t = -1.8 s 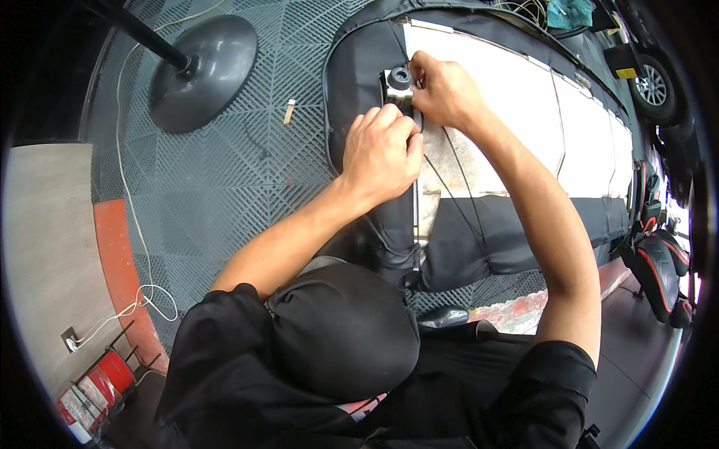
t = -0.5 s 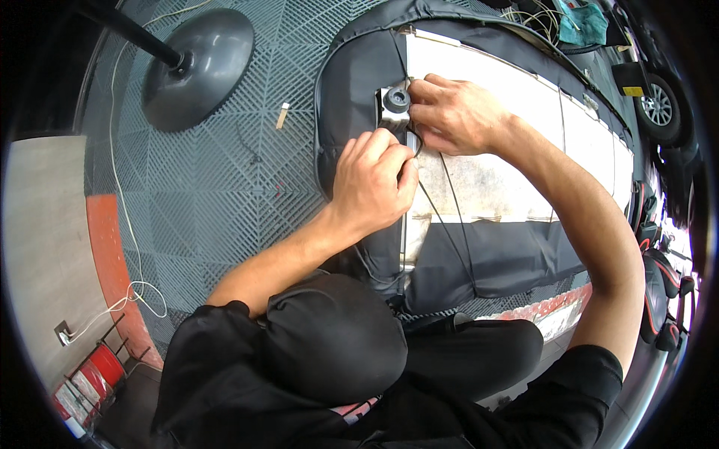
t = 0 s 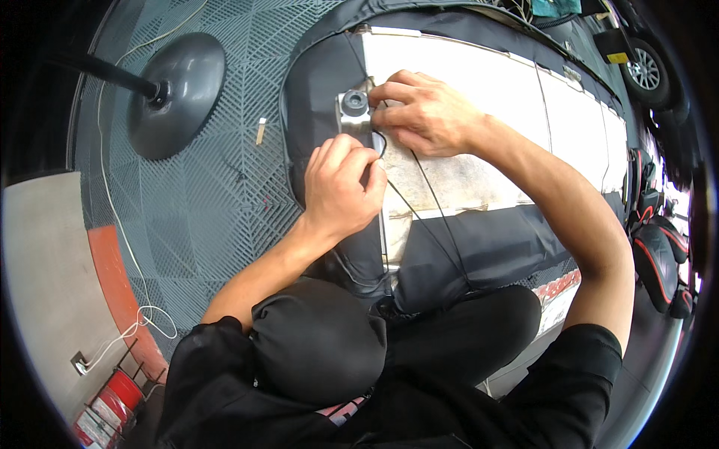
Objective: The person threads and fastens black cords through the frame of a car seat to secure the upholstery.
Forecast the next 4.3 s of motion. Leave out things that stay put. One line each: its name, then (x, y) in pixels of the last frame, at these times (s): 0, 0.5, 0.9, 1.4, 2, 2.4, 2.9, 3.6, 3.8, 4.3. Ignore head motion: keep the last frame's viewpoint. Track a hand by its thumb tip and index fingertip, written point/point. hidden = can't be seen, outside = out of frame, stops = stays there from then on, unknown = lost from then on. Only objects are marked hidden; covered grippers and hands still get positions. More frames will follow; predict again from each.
black cord: (382, 141) (377, 142) (378, 145) (373, 149) (376, 146) (375, 143) (379, 140) (385, 133) (388, 126) (380, 127)
left hand: (378, 164)/(374, 160) (375, 163)/(369, 160) (372, 164)/(367, 164) (371, 160)/(365, 160) (375, 160)/(370, 159) (374, 159)/(369, 158) (374, 156)/(370, 156) (381, 148)/(375, 147) (382, 146)/(373, 149) (347, 155)/(345, 149)
right hand: (400, 129)/(378, 119) (393, 125)/(375, 121) (407, 136)/(372, 131) (392, 136)/(381, 131) (387, 140)/(384, 130) (388, 140)/(380, 132) (388, 141)/(384, 131) (403, 131)/(408, 135) (409, 113)/(420, 131) (394, 80)/(401, 108)

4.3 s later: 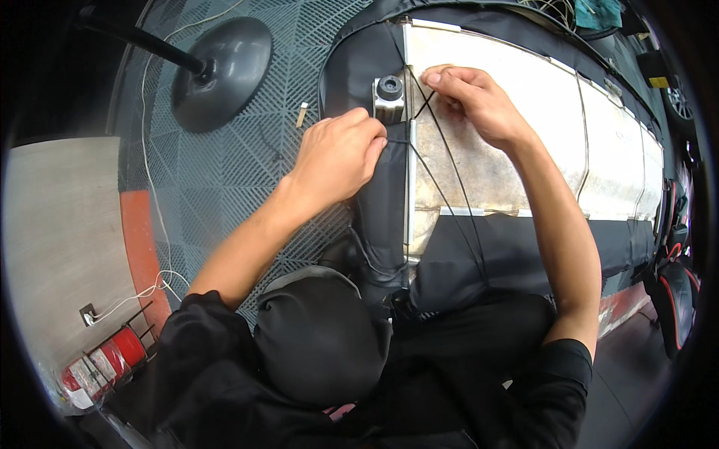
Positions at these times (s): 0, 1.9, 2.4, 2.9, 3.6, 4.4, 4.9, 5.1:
black cord: (416, 116) (413, 125) (395, 167) (440, 119) (447, 197) (423, 117) (399, 135) (393, 136)
left hand: (382, 140)/(380, 135) (311, 231)/(299, 227) (433, 151)/(390, 153) (426, 123)/(412, 153) (401, 136)/(403, 152) (407, 150)/(400, 151) (388, 135)/(386, 152) (388, 138)/(385, 157)
right hand: (432, 71)/(438, 100) (436, 110)/(446, 122) (434, 99)/(413, 116) (458, 117)/(452, 138) (491, 138)/(490, 123) (435, 22)/(432, 19) (409, 147)/(405, 125) (399, 144)/(395, 128)

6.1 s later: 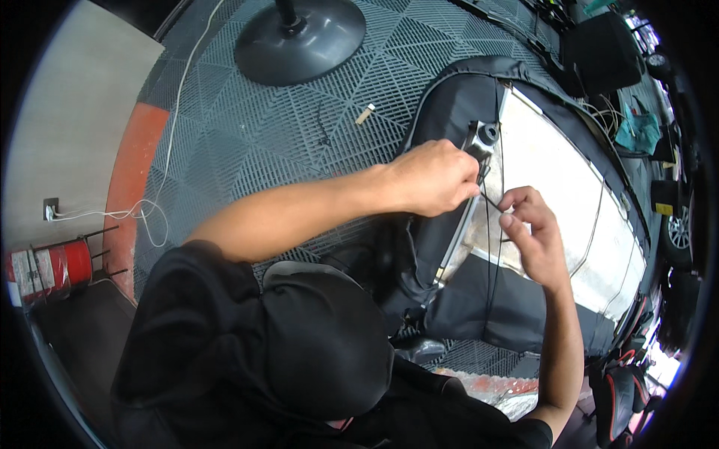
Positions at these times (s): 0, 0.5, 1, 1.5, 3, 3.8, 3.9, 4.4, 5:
black cord: (488, 198) (483, 191) (487, 183) (484, 169) (467, 180) (466, 181) (466, 181) (468, 183) (459, 189)
left hand: (476, 189)/(465, 185) (463, 182)/(445, 179) (474, 174)/(474, 185) (469, 170)/(461, 180) (464, 176)/(462, 182) (465, 180)/(460, 183) (466, 180)/(460, 182) (458, 185)/(450, 180) (445, 190)/(429, 185)
right hand: (504, 221)/(510, 230) (511, 183)/(516, 210) (461, 223)/(476, 238) (527, 98)/(518, 106) (475, 189)/(479, 183) (478, 195)/(473, 180) (477, 195)/(474, 181) (485, 198)/(487, 187) (471, 204)/(483, 203)

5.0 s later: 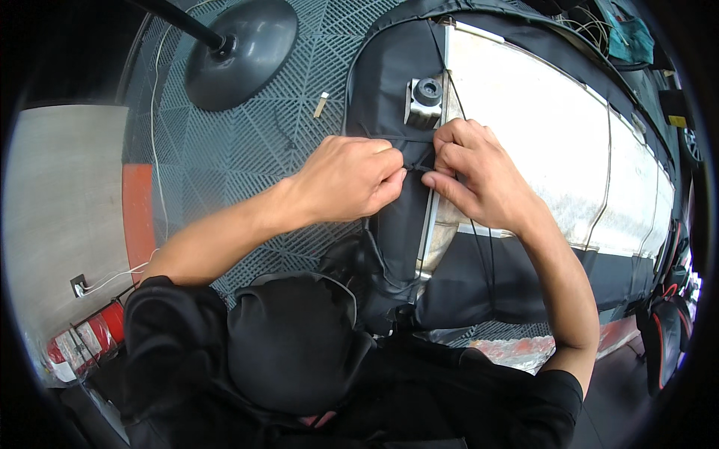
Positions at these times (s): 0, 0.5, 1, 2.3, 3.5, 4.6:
black cord: (416, 167) (436, 156) (422, 158) (409, 165) (411, 176) (416, 171)
left hand: (401, 173)/(379, 174) (416, 182)/(402, 186) (399, 194)/(391, 186) (386, 173)/(375, 167) (388, 157)/(406, 141) (404, 160)/(424, 147)
right hand: (433, 182)/(450, 177) (466, 130)/(453, 148) (432, 150)/(452, 169) (415, 188)/(440, 191) (401, 214)/(396, 196) (435, 203)/(433, 186)

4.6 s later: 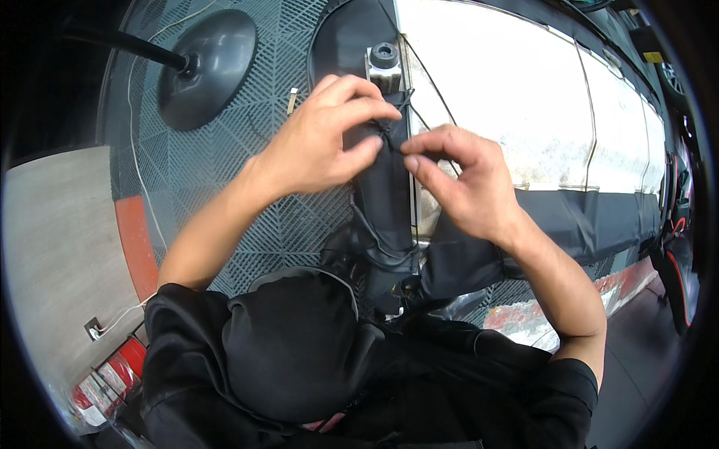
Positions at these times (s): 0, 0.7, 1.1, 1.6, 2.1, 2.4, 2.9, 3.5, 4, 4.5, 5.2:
black cord: (389, 137) (348, 118) (348, 130) (339, 123) (391, 63) (384, 97) (401, 80) (407, 91) (408, 87) stops
left hand: (375, 129)/(392, 111) (304, 145)/(319, 158) (258, 89)/(314, 84) (273, 68)/(324, 70) (279, 50)/(321, 56) (375, 106)/(378, 96) (396, 101)/(386, 90) (401, 105)/(394, 101) stops
right hand: (414, 164)/(409, 148) (390, 153)/(399, 122) (409, 124)/(416, 128) (373, 101)/(381, 102) (421, 63)/(410, 72) (407, 78)/(403, 81) (410, 71)/(417, 57) (410, 64)/(407, 52) (439, 81)/(420, 74) (440, 83)/(414, 75) (429, 76)/(418, 62)

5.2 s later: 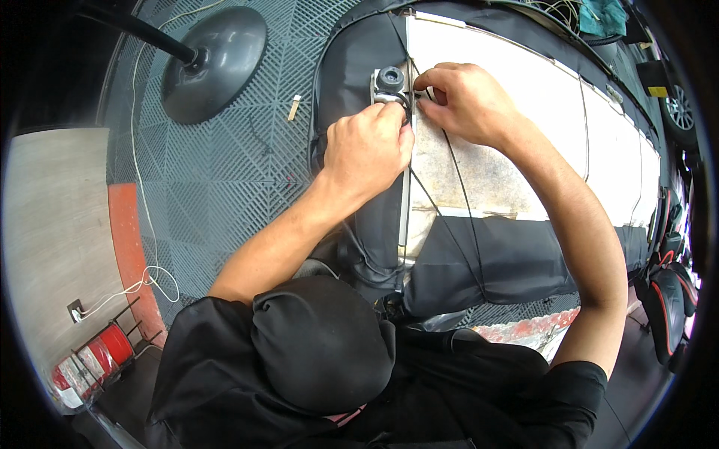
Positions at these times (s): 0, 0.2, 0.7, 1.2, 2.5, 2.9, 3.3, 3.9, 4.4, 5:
black cord: (409, 108) (409, 108) (414, 110) (424, 113) (424, 102) (422, 103) (443, 138) (419, 175) (408, 126) (394, 105)
left hand: (406, 127)/(396, 122) (406, 127)/(397, 122) (399, 128)/(396, 113) (391, 124)/(390, 115) (460, 80)/(461, 88) (448, 68)/(449, 80) (439, 67)/(436, 88) (396, 122)/(387, 105) (398, 127)/(387, 118) (380, 110)/(379, 126)
right hand: (431, 101)/(422, 86) (430, 101)/(436, 94) (441, 78)/(432, 89) (460, 83)/(448, 68) (508, 105)/(502, 95) (431, 133)/(410, 168) (489, 140)/(490, 195) (466, 90)/(482, 139) (426, 43)/(439, 77) (424, 108)/(418, 89)

